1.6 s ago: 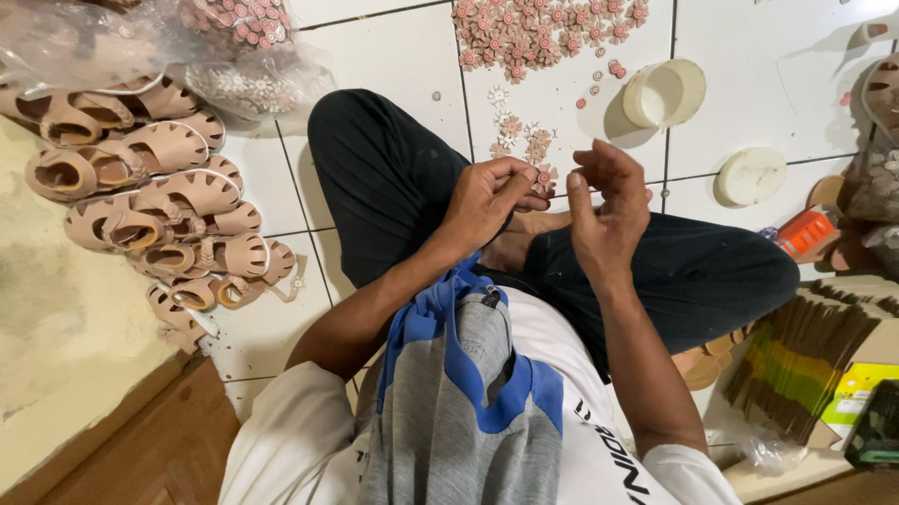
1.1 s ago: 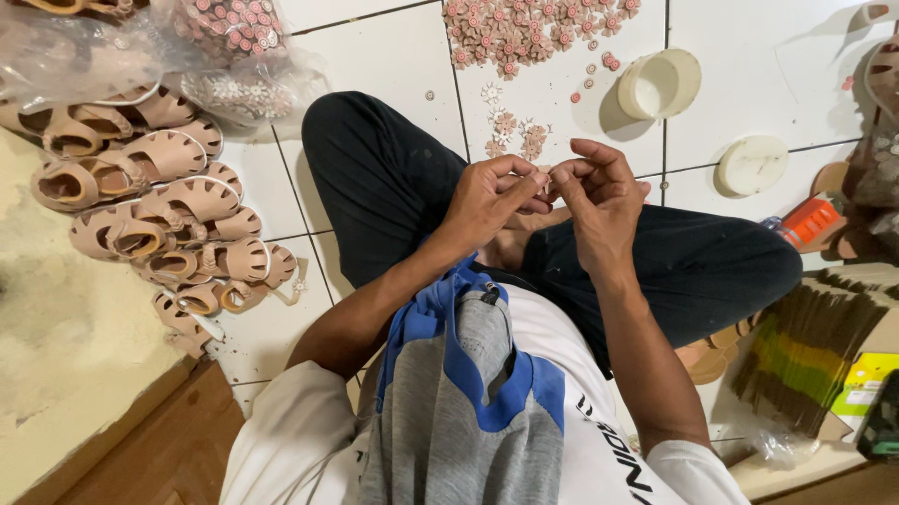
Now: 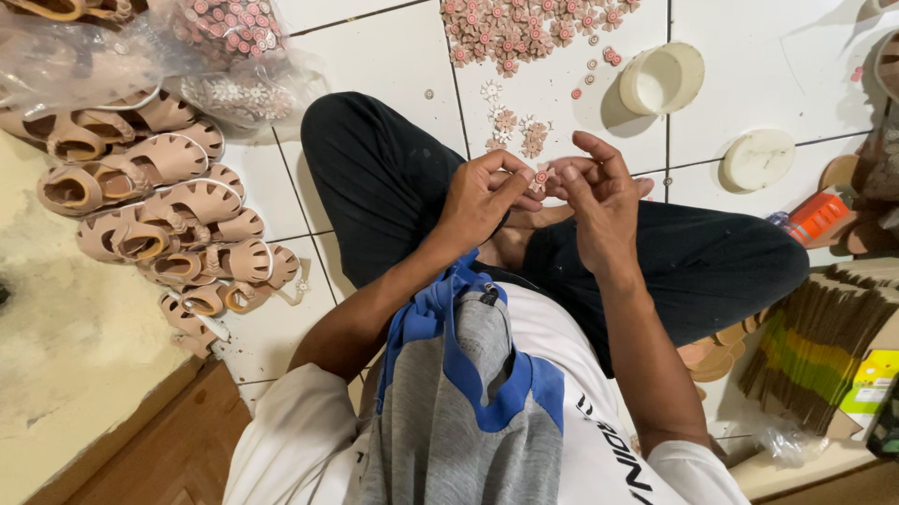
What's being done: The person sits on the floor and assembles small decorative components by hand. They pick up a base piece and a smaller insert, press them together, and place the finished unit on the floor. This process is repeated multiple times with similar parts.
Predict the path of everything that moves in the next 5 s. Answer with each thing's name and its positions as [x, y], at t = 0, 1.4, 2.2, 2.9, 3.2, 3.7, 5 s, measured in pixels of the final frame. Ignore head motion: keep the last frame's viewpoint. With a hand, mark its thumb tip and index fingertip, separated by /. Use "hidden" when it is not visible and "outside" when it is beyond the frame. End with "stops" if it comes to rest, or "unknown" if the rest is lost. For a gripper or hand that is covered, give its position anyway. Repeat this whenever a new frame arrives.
pink flower ornament: [539, 178] [541, 199] [525, 152] [501, 95] [533, 30] [519, 13] hidden
pink flower ornament: [494, 144] [494, 144] [494, 144] [494, 144] [494, 144] [494, 144] [543, 170]
left hand: [528, 174]/[533, 178] [539, 187]/[536, 193] [509, 149]/[514, 159] [496, 84]/[500, 96] [544, 22]/[543, 30] [526, 9]/[522, 12] [535, 170]/[536, 160]
right hand: [564, 173]/[575, 139] [547, 185]/[564, 157] [578, 194]/[592, 172] [553, 194]/[559, 177] [551, 192]/[558, 176] [558, 189]/[564, 173] [559, 181]/[582, 149]

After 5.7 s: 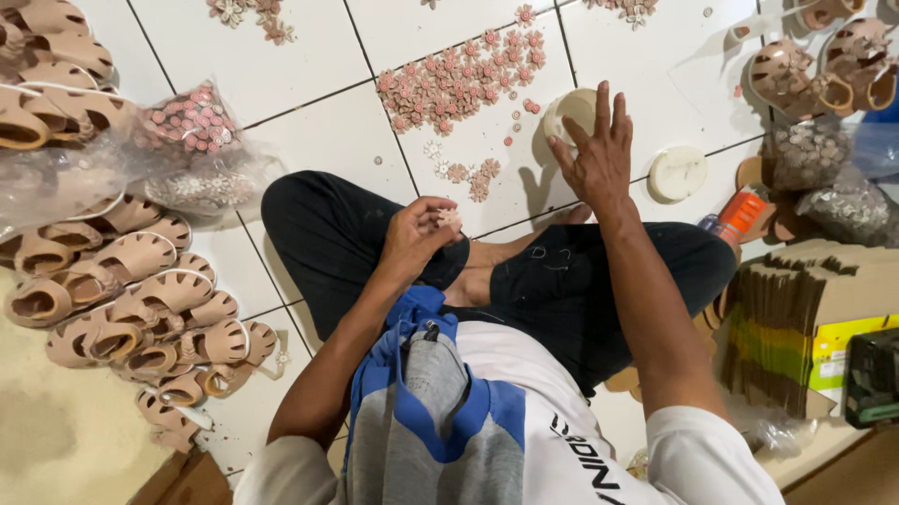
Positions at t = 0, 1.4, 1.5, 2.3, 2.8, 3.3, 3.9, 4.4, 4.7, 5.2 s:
pink flower ornament: [448, 219] [491, 220] [492, 215] [495, 214] [487, 214] [465, 222] [461, 206] [477, 217] [482, 219] [487, 225]
small round pink insert: [508, 140] [508, 140] [508, 140] [508, 140] [508, 140] [508, 140] [501, 186] [491, 206] [484, 219] [487, 221]
left hand: [458, 226]/[455, 209] [479, 217]/[490, 225] [476, 214]/[489, 221] [483, 220]/[496, 222] [469, 211]/[485, 219] [450, 215]/[463, 223] [446, 205]/[462, 212] [464, 215]/[478, 217] [469, 218]/[484, 220] [486, 231]/[490, 230]
right hand: [545, 135]/[562, 114] [501, 215]/[511, 187] [504, 223]/[512, 201] [497, 229]/[493, 217] [523, 230]/[533, 218] [510, 144]/[511, 117] [506, 185]/[522, 160] [485, 217]/[506, 189] [499, 211]/[514, 181] [499, 213]/[503, 189]

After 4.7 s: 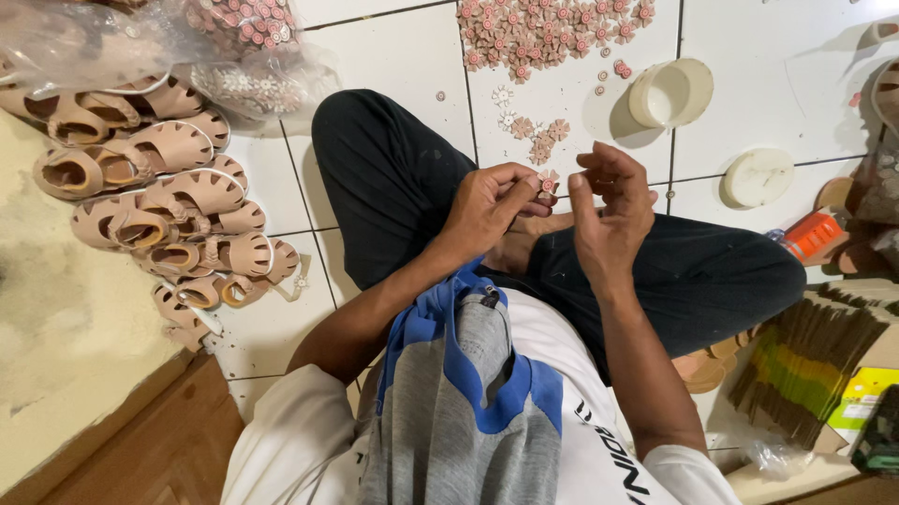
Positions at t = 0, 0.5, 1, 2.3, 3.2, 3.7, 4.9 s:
pink flower ornament: [546, 182] [551, 190] [551, 197] [545, 198] [547, 203] [552, 196] [544, 207]
left hand: [535, 179]/[549, 185] [550, 197]/[553, 196] [548, 197]/[548, 200] [539, 198]/[541, 199] [542, 202]/[542, 205] [539, 195]/[543, 199] [545, 203]/[538, 208]
right hand: [570, 178]/[596, 148] [568, 180]/[580, 154] [567, 186]/[573, 163] [553, 200]/[571, 167] [556, 198]/[573, 172] [561, 200]/[570, 174] [559, 203]/[567, 178]

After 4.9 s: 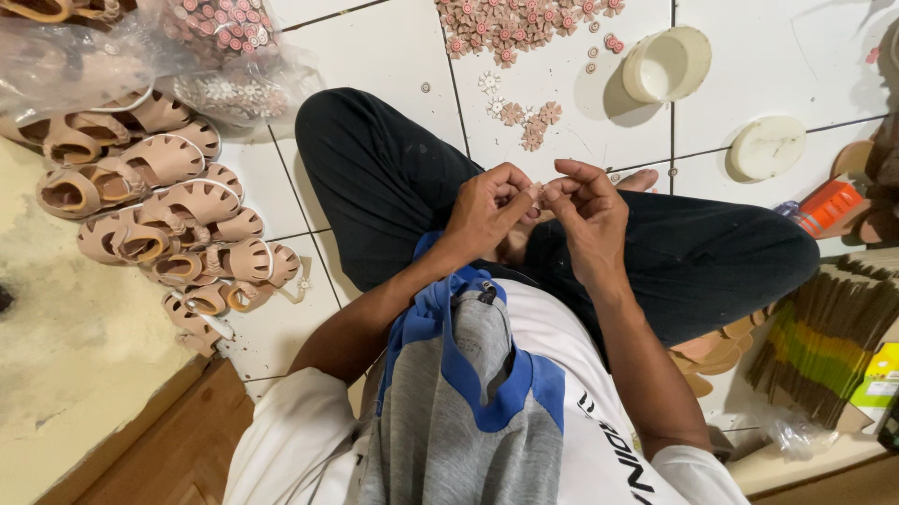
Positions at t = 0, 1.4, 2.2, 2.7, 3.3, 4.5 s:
pink flower ornament: [535, 196] [536, 189] [528, 184] [516, 167] outside hidden
small round pink insert: hidden [535, 189] [530, 183] [517, 165] hidden hidden
left hand: [536, 192]/[530, 197] [522, 188]/[527, 191] [520, 181]/[526, 184] [507, 161]/[514, 166] outside [494, 68]/[489, 56]
right hand: [550, 191]/[558, 165] [555, 188]/[559, 168] [569, 183]/[580, 161] [580, 196]/[588, 176] [563, 189]/[572, 169] [574, 180]/[583, 161]

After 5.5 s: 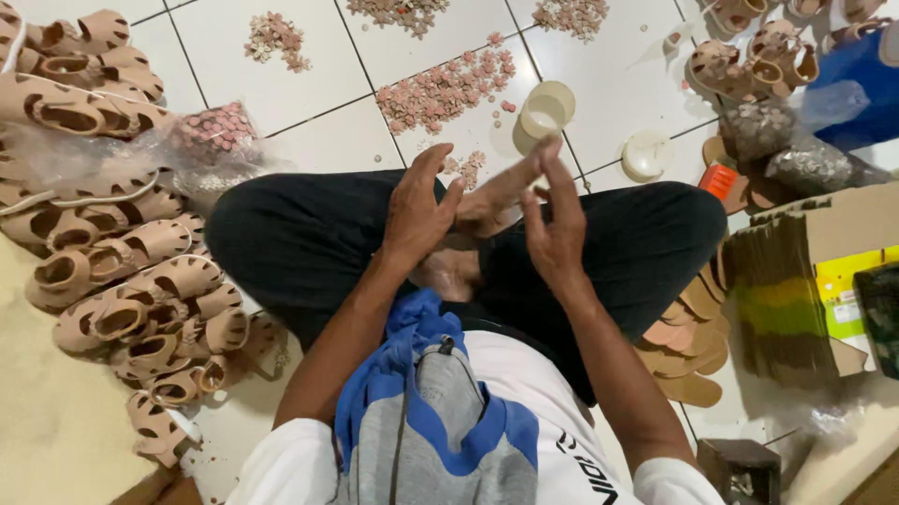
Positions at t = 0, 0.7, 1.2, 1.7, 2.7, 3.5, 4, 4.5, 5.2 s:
pink flower ornament: [476, 159] [476, 159] [476, 159] [482, 148] [473, 172] [440, 183] [447, 174] [472, 160] [471, 145]
left hand: [461, 180]/[449, 144] [434, 187]/[430, 171] [430, 189]/[430, 182] [449, 171]/[447, 165] [469, 159]/[470, 164] [434, 170]/[438, 172] [441, 159]/[445, 162] [462, 152]/[471, 158] [458, 142]/[474, 150]
right hand: [527, 192]/[549, 153] [518, 181]/[526, 157] [480, 157]/[491, 128] [483, 144]/[495, 120] [480, 166]/[489, 133] [530, 118]/[546, 109] [539, 127]/[554, 130] [477, 144]/[483, 119] [478, 161]/[467, 136]

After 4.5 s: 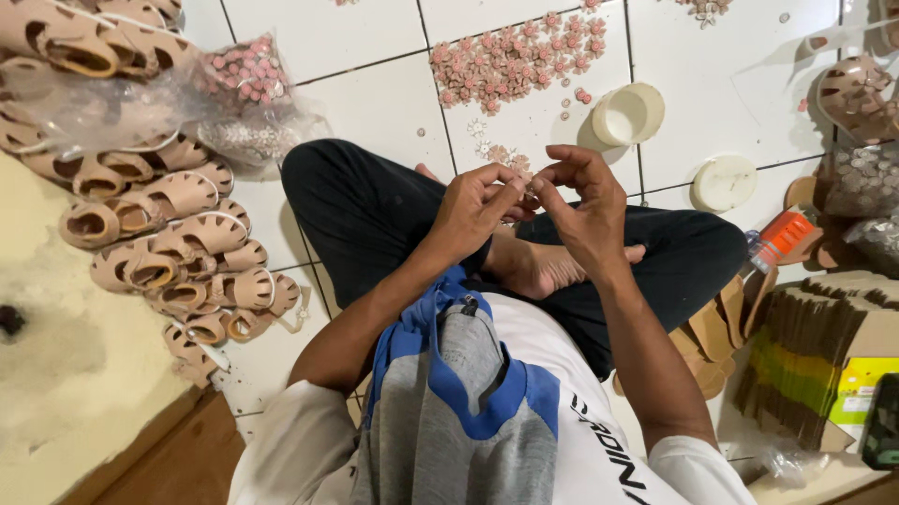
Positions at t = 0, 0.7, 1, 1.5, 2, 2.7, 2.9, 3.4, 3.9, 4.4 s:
pink flower ornament: [527, 189] [529, 181] [528, 185] [498, 181] [467, 175] [481, 176] [491, 173] [515, 185] [524, 193] [520, 193]
small round pink insert: [565, 102] [565, 102] [565, 102] [565, 102] [565, 102] [554, 140] [551, 150] [541, 185] hidden hidden
left hand: [518, 183]/[526, 185] [516, 182]/[531, 187] [515, 180]/[527, 188] [495, 171]/[510, 181] [452, 169]/[467, 180] [467, 169]/[481, 180] [475, 169]/[491, 177] [502, 180]/[518, 190] [508, 188]/[527, 190] [509, 189]/[526, 195]
right hand: [536, 182]/[551, 153] [533, 202]/[528, 185] [526, 207]/[532, 193] [560, 175]/[574, 148] [529, 157]/[541, 131] [554, 122]/[557, 105] [543, 140]/[557, 117] [543, 189]/[573, 155] [541, 193]/[560, 166] [525, 203]/[545, 172]

